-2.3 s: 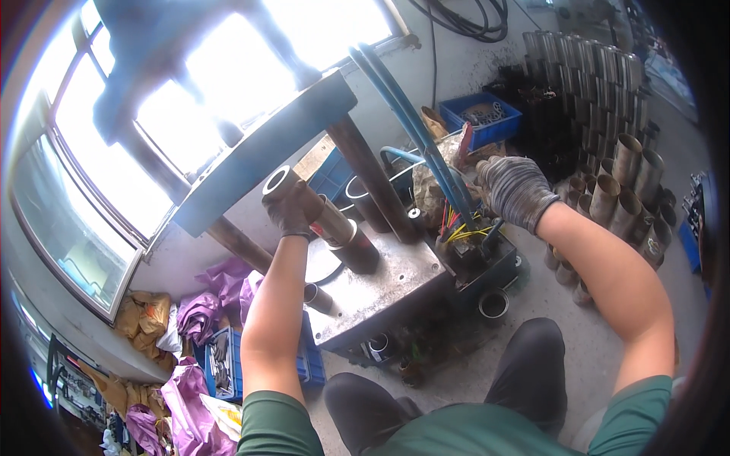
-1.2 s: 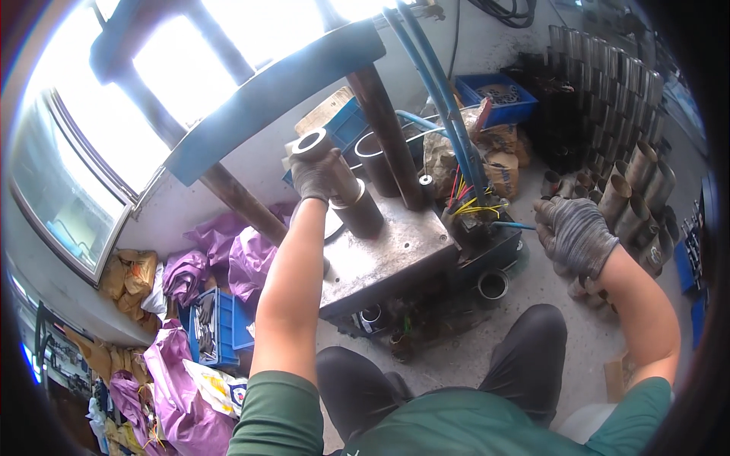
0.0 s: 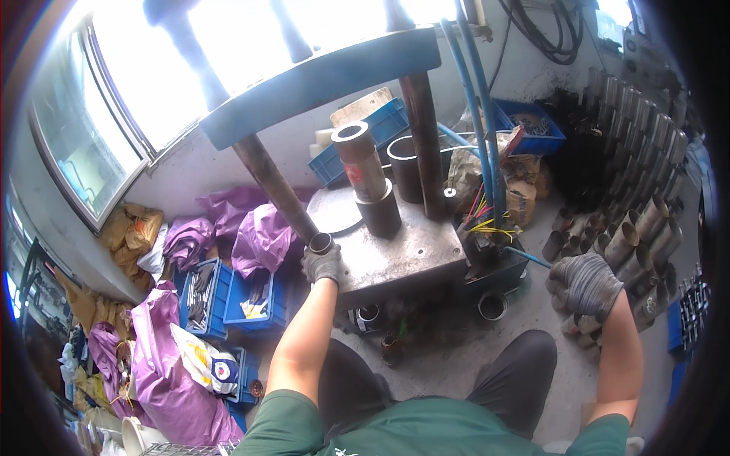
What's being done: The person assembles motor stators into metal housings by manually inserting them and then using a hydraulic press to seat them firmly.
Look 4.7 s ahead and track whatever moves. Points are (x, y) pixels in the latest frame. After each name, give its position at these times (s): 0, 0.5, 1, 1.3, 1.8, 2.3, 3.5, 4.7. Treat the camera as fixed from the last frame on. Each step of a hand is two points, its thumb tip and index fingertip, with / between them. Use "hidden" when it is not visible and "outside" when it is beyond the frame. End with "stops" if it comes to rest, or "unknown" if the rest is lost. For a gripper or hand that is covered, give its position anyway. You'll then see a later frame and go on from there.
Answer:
small thin-walled steel sleeve: (323, 247) (322, 141) (335, 118) (343, 117) (332, 122) (346, 128) (341, 140) (343, 135)
blue press lever with steel ball knob: (534, 259) (530, 262) (526, 286) (530, 287) (526, 283) (533, 282) (536, 282) hidden
left hand: (338, 248)/(311, 249) (350, 146)/(331, 135) (360, 128)/(334, 125) (360, 124)/(332, 127) (353, 123)/(324, 126) (361, 130)/(331, 131) (354, 146)/(328, 137) (351, 145)/(332, 129)
right hand: (560, 284)/(558, 281) (548, 295)/(542, 285) (539, 345)/(545, 342) (534, 345)/(544, 346) (536, 340)/(548, 340) (536, 336)/(550, 338) (533, 335)/(543, 339) (513, 153)/(516, 146)

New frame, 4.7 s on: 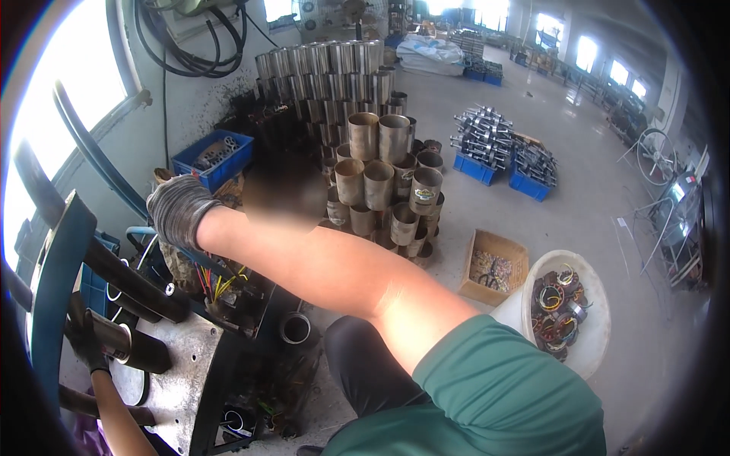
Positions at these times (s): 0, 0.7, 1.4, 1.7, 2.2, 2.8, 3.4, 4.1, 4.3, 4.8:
shiny steel motor housing with red label: (111, 336) (111, 336) (111, 336) (108, 324) (108, 328) (108, 326) (103, 335) (161, 388) (196, 396) (197, 387)
small thin-walled steel sleeve: (75, 313) (149, 398) (156, 414) stops
blue press lever with steel ball knob: hidden hidden (230, 277) (243, 290) (262, 275) (269, 272) (269, 273) (284, 281) stops
left hand: (90, 311)/(72, 307) (150, 388)/(133, 385) (122, 358)/(98, 353) (112, 316)/(100, 321) (105, 313)/(100, 323) (104, 312)/(100, 320) (101, 315)/(93, 321) (136, 400)/(144, 393) (163, 409)/(174, 399) (173, 404)/(177, 386)
right hand: (169, 223)/(172, 212) (178, 218)/(186, 214) (189, 250)/(213, 220) (237, 284)/(239, 232) (272, 245)/(259, 215) (290, 243)/(289, 240) (288, 245)/(282, 235) (246, 344)/(211, 327) (227, 377)/(216, 366) (217, 387)/(205, 380)

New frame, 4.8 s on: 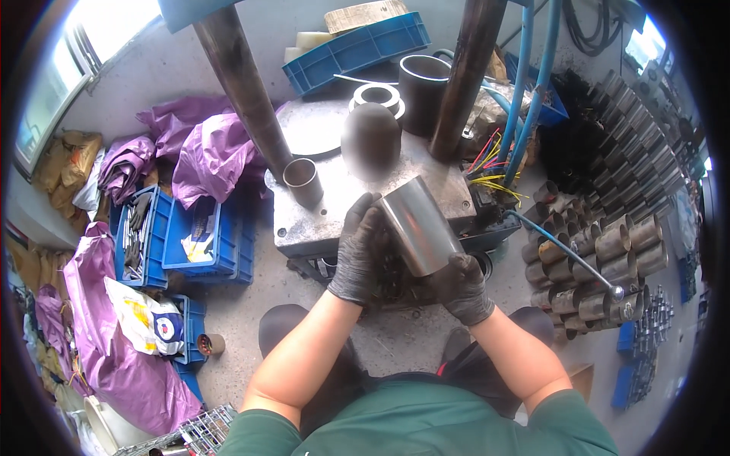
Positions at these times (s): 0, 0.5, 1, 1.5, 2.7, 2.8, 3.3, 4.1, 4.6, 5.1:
shiny steel motor housing with red label: (420, 226) (417, 217) (394, 231) (397, 230) (417, 253) (426, 257) (596, 270) (653, 255) hidden hidden
left hand: (376, 208)/(381, 195) (399, 227)/(412, 214) (383, 227)/(406, 216) (425, 264)/(381, 205) (434, 285)/(414, 224) (433, 286)/(421, 229) (425, 296)/(422, 288) (431, 307)/(428, 294) (415, 245)/(417, 230) (341, 169)/(345, 170)
right hand: (460, 256)/(422, 226) (428, 271)/(462, 214) (407, 287)/(455, 229) (455, 255)/(445, 234) (438, 257)/(435, 239) (445, 260)/(442, 245) (598, 268)/(594, 261) (659, 252)/(649, 255) (494, 273)/(494, 260) (366, 118)/(364, 92)

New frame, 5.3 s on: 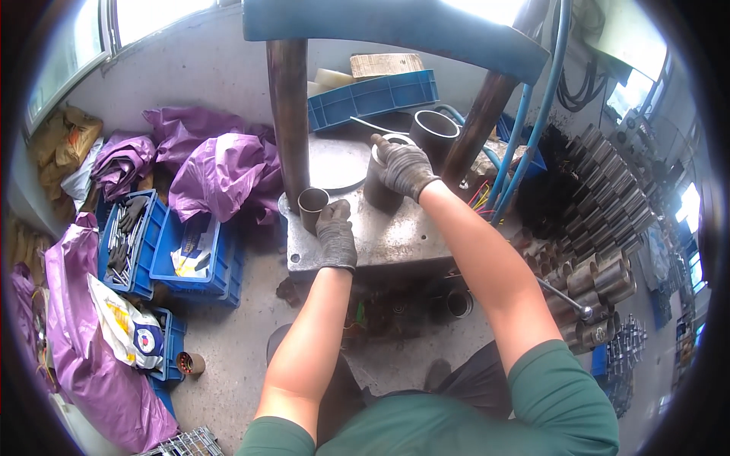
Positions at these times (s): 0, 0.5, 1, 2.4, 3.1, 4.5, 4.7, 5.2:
thick-walled steel pusher tube: (395, 144) hidden hidden (458, 260) (468, 235) (448, 218) stops
large dark steel support cylinder: (386, 182) (419, 205) (434, 242) (401, 238) (400, 234) (398, 201) stops
motor stator with copper windings and wires: hidden hidden (399, 226) (329, 243) (329, 243) (330, 240) (357, 244) (412, 278)
left hand: (347, 202)/(345, 203) (363, 206)/(363, 205) (400, 235)/(386, 208) (449, 263)/(449, 234) (445, 260)/(446, 238) (331, 258)/(328, 241) (348, 245)/(345, 234) (382, 265)/(396, 262)
right hand: (378, 161)/(380, 138) (417, 227)/(438, 195) (456, 246)/(459, 208) (470, 246)/(467, 239) (477, 238)/(490, 216) (460, 256)/(460, 244) (440, 289)/(433, 273) (437, 272)/(425, 280)

